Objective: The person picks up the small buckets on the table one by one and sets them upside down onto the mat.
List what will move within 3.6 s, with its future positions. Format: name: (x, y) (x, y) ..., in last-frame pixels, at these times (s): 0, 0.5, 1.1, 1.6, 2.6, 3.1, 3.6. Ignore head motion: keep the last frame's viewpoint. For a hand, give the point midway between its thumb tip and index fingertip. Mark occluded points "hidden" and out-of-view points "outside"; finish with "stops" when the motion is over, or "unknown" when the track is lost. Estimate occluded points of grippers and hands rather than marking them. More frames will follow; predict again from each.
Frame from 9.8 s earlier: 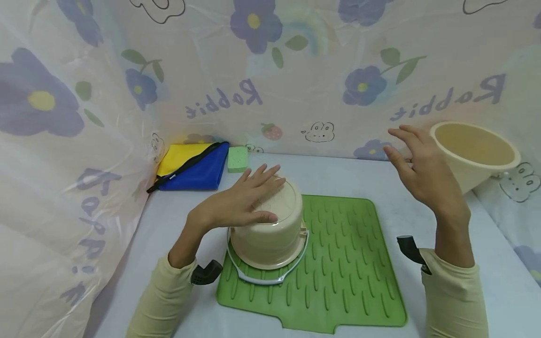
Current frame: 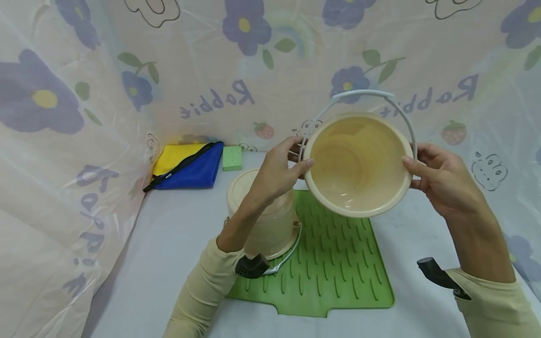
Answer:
cream plastic bucket with white handle: (358, 164) (357, 162) (361, 149) (360, 143) (369, 157) (368, 139) (369, 125)
left hand: (315, 151) (316, 148) (320, 146) (322, 151) (328, 158) (323, 136) (324, 141)
right hand: (406, 156) (408, 159) (413, 168) (413, 172) (439, 158) (434, 164) (429, 160)

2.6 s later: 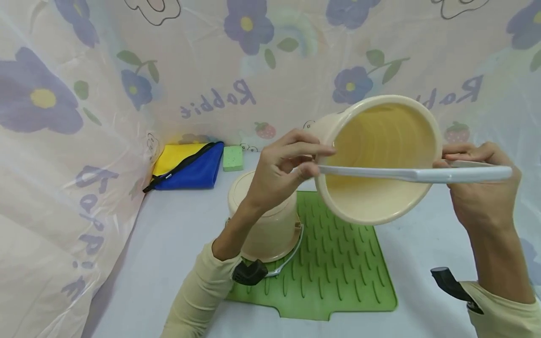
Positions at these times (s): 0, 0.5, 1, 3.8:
cream plastic bucket with white handle: (374, 160) (373, 141) (375, 127) hidden
left hand: (333, 161) (327, 138) (328, 143) unknown

